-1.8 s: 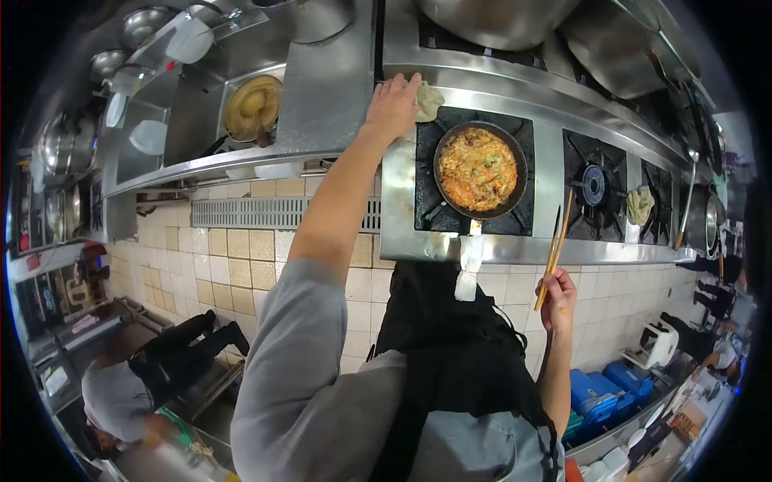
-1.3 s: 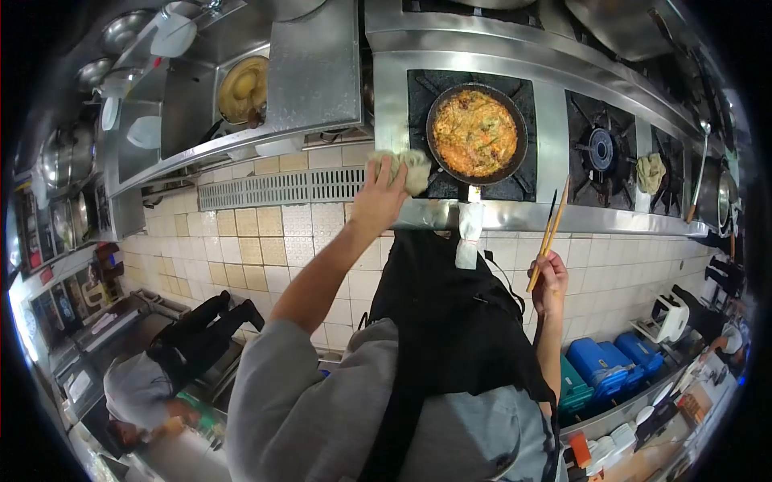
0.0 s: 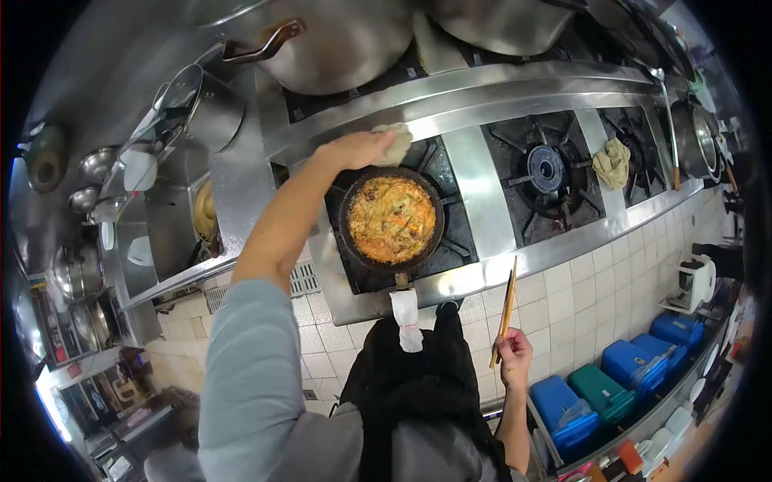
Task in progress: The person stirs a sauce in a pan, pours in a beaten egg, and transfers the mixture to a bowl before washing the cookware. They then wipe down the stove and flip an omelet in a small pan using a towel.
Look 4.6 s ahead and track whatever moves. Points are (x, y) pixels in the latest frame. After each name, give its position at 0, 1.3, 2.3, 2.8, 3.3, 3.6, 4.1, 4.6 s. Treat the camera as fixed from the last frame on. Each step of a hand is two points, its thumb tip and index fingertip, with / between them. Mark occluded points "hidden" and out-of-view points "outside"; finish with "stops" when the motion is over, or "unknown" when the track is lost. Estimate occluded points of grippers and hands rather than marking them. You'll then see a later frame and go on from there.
beige cloth towel: (390, 143) (446, 174) (533, 279) (464, 82) (288, 144) (258, 205) (243, 209) (245, 215)
long wooden chopstick: (502, 318) (505, 325) (538, 330) (509, 332) (491, 320) (479, 314) (413, 295) (326, 279)
long wooden chopstick: (507, 311) (511, 319) (545, 325) (516, 325) (498, 313) (487, 300) (415, 274) (344, 253)
left hand: (395, 136)/(390, 139) (442, 172)/(448, 148) (537, 273)/(544, 262) (453, 99)/(463, 76) (267, 167)/(269, 143) (237, 234)/(235, 218) (253, 233)/(235, 213) (323, 268)/(338, 261)
right hand: (500, 337)/(503, 337) (499, 345)/(500, 343) (533, 345)/(533, 345) (504, 350)/(507, 348) (487, 343)/(490, 342) (477, 336)/(480, 333) (415, 317)/(416, 310) (377, 295)/(378, 286)

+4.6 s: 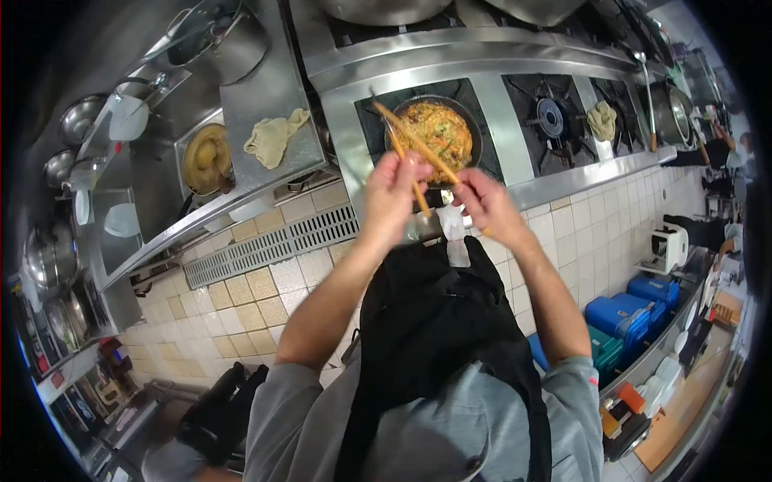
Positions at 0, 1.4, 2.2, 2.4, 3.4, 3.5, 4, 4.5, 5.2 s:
long wooden chopstick: (408, 172) (413, 168) (427, 123) (414, 125) (393, 127) (393, 124) (447, 149) (441, 145) (400, 142)
long wooden chopstick: (422, 149) (480, 169) (481, 149) (482, 148) (452, 147) (457, 143) (494, 160) (494, 156) (477, 158)
left hand: (411, 157)/(419, 155) (392, 183)/(395, 173) (402, 139)/(406, 133) (394, 138)/(393, 137) (372, 139)/(371, 137) (372, 140)/(370, 140) (425, 161)/(421, 160) (421, 158)/(424, 155) (386, 153)/(384, 154)
right hand: (458, 188)/(455, 181) (501, 198)/(492, 177) (501, 181)/(492, 159) (502, 179)/(495, 158) (480, 176)/(465, 153) (484, 172)/(472, 150) (522, 196)/(512, 175) (520, 190)/(509, 168) (498, 185)/(488, 162)

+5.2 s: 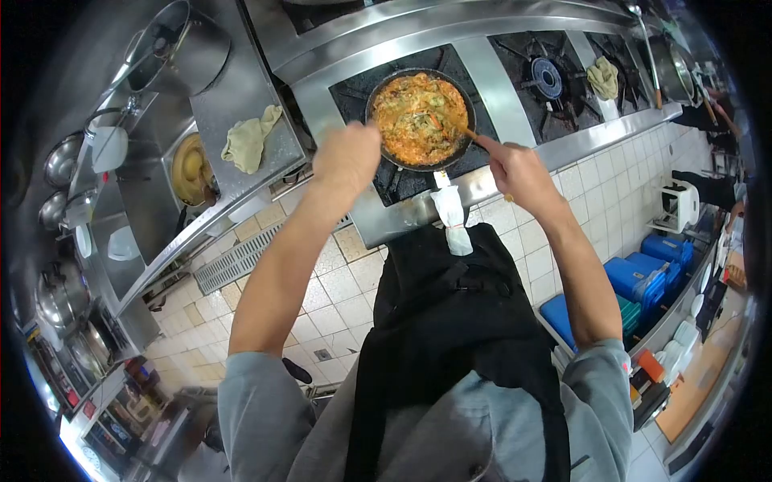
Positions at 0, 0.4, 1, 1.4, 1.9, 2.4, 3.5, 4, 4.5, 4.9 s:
long wooden chopstick: (378, 128) (389, 132) (407, 127) (542, 181) (418, 193) (268, 300) (601, 190) (639, 193) (659, 194) (680, 191)
long wooden chopstick: (468, 134) (467, 146) (486, 144) (505, 120) (507, 121) (519, 140) (645, 244) (649, 199) (657, 195) (679, 191)
left hand: (364, 142)/(363, 142) (370, 152)/(370, 148) (387, 154)/(384, 131) (527, 209)/(524, 185) (409, 231)/(407, 217) (278, 314)/(281, 313) (608, 255)/(607, 239) (640, 216)/(635, 206) (656, 217)/(654, 210) (682, 215)/(677, 215)
right hand: (495, 163)/(482, 137) (501, 178)/(485, 155) (512, 182)/(505, 156) (516, 155)/(514, 143) (519, 169)/(519, 153) (532, 184)/(529, 171) (652, 258)/(646, 245) (659, 218)/(654, 211) (661, 213)/(658, 202) (683, 216)/(679, 205)

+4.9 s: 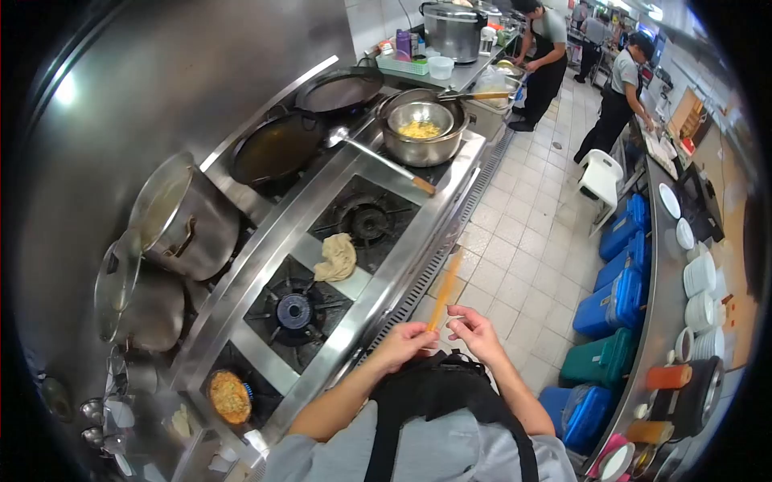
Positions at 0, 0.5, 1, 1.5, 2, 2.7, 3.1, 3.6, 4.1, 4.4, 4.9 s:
long wooden chopstick: (442, 294) (422, 163) (424, 127) (417, 137) stops
long wooden chopstick: (448, 290) (426, 164) (426, 129) (425, 136) stops
metal ladle with wooden handle: (380, 160) (380, 160) (380, 160) (380, 160) (373, 155) (357, 116) (356, 107) (358, 97) (360, 97) (358, 100) (362, 91)
left hand: (435, 333)/(440, 334) (429, 180)/(433, 181) (431, 128)/(431, 130) (405, 194)/(394, 193) (437, 394)/(434, 409) (400, 406)/(398, 415) (405, 396)/(405, 410) (444, 386)/(445, 389) (429, 396)/(421, 400) (433, 396)/(429, 401) (433, 394)/(429, 397)
right hand: (453, 323)/(450, 311) (495, 285)/(488, 288) (477, 231)/(473, 235) (444, 200)/(442, 191) (407, 180)/(404, 171) (390, 151)/(385, 146) (380, 122)/(373, 124) (378, 111)/(371, 114) (377, 112)/(375, 113) (375, 115)/(373, 115) (381, 97)/(375, 101)

